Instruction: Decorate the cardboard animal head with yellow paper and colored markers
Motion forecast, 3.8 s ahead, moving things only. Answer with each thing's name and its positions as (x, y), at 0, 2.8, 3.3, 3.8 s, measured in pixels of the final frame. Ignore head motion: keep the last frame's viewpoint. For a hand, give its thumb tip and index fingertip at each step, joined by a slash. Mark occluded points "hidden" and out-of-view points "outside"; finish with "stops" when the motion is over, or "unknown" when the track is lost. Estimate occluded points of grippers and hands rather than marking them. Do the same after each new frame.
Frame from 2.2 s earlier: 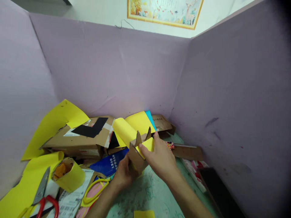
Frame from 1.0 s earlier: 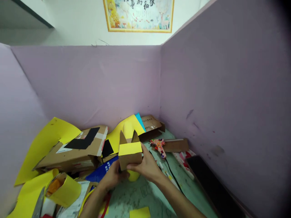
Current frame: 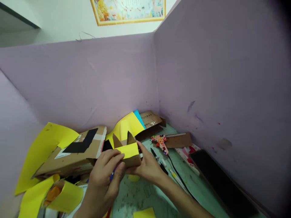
right hand: (126, 173)/(131, 142) (175, 136)/(175, 133) (178, 134)/(178, 130) (171, 130)/(171, 126)

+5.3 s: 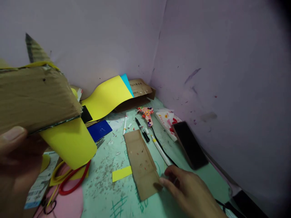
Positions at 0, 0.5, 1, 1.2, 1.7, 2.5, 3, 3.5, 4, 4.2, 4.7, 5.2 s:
cardboard animal head with yellow paper: hidden (41, 106) (97, 132) (96, 129) stops
flat brown cardboard strip: (142, 163) (136, 163) (140, 160) (142, 160) (141, 163) stops
black pen: (142, 130) (142, 130) (142, 130) (142, 130) (142, 130) (142, 128) (146, 119) (160, 117) (166, 118) (162, 118) (165, 130) (173, 105)
right hand: (160, 178)/(164, 182) (143, 196)/(149, 177) (145, 191)/(151, 171) (153, 175)/(155, 165) (165, 136)/(163, 137) (145, 136)/(146, 135) (155, 123)/(148, 117) (162, 118)/(165, 116) (176, 119)/(171, 117) (172, 121)/(166, 116) (151, 124)/(155, 119) (147, 103)/(160, 88)

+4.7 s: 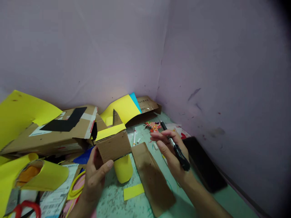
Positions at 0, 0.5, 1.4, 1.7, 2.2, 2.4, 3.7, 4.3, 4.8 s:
black pen: (174, 146) (178, 124) (143, 142) (146, 142) (150, 140) (150, 140) (171, 140) (148, 150) (173, 138)
left hand: (111, 158)/(105, 140) (112, 158)/(105, 140) (112, 153)/(102, 134) (113, 148)/(106, 135) (119, 144)/(112, 135) (120, 144)/(112, 137) (119, 145)/(110, 133) stops
right hand: (160, 140)/(163, 135) (155, 123)/(165, 112) (127, 148)/(132, 136) (129, 144)/(134, 135) (134, 138)/(137, 134) (135, 137)/(137, 134) (150, 129)/(146, 131) (128, 144)/(133, 132) (152, 130)/(143, 129)

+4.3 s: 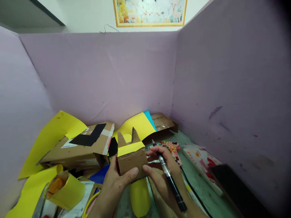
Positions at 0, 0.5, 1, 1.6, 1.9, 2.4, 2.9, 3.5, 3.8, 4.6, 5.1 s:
black pen: (169, 176) (198, 164) (183, 180) (207, 174) (207, 172) (196, 173) (194, 173) (186, 185) (184, 183) (188, 161) (162, 148)
left hand: (138, 166)/(127, 150) (137, 164)/(127, 151) (137, 164)/(126, 149) (138, 164)/(127, 151) (138, 164)/(129, 152) (138, 164)/(129, 153) (139, 164)/(129, 153) (138, 166)/(127, 152) (137, 165)/(126, 151) (139, 168)/(128, 153) (142, 173)/(129, 153)
right hand: (146, 165)/(150, 152) (171, 152)/(161, 150) (155, 165)/(154, 163) (174, 155)/(173, 156) (178, 153)/(178, 154) (169, 157)/(168, 158) (167, 158)/(166, 161) (155, 169)/(154, 167) (155, 167)/(153, 165) (163, 142)/(163, 134) (140, 148)/(146, 130)

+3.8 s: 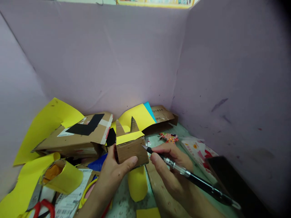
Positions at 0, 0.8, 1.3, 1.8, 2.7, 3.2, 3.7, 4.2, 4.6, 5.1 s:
cardboard animal head with yellow paper: (132, 150) (133, 151) (135, 155) (134, 160) (134, 158) (135, 160) (135, 160) (131, 159) stops
black pen: hidden hidden (173, 147) hidden hidden (200, 124) (198, 127) (167, 150) (165, 153) (165, 153)
left hand: (136, 154)/(124, 140) (138, 158)/(126, 143) (141, 162)/(127, 143) (119, 132)/(116, 130) (132, 134)/(128, 133) (133, 136)/(130, 134) (130, 136)/(129, 135) (123, 133)/(128, 134) (123, 140)/(130, 141) unknown
right hand: (154, 157)/(153, 154) (164, 132)/(165, 124) (140, 138)/(147, 120) (140, 142)/(145, 122) (151, 128)/(152, 118) (169, 116)/(161, 119) (165, 118)/(161, 120) (167, 146)/(157, 143) (159, 149)/(155, 146) (181, 154)/(179, 156)

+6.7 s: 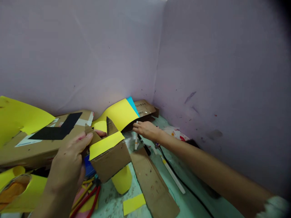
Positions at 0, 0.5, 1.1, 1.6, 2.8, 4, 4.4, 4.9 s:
cardboard animal head with yellow paper: (110, 157) (106, 164) (107, 165) (106, 164) (107, 169) (111, 167) (112, 166) hidden
white marker with orange tip: (136, 138) (133, 109) (96, 121) (99, 123) (100, 125) (111, 121) (111, 120) (115, 127)
left hand: (93, 143)/(105, 136) (103, 132)/(103, 134) (84, 125)/(93, 125) (83, 126)/(88, 123) (102, 131)/(100, 134) (102, 132)/(100, 138) (101, 130)/(100, 139) unknown
right hand: (137, 133)/(135, 132) (143, 115)/(140, 114) (117, 123)/(111, 122) (121, 125)/(117, 126) (119, 122)/(118, 123) (127, 119)/(125, 120) (127, 117)/(126, 118) (120, 124)/(125, 124)

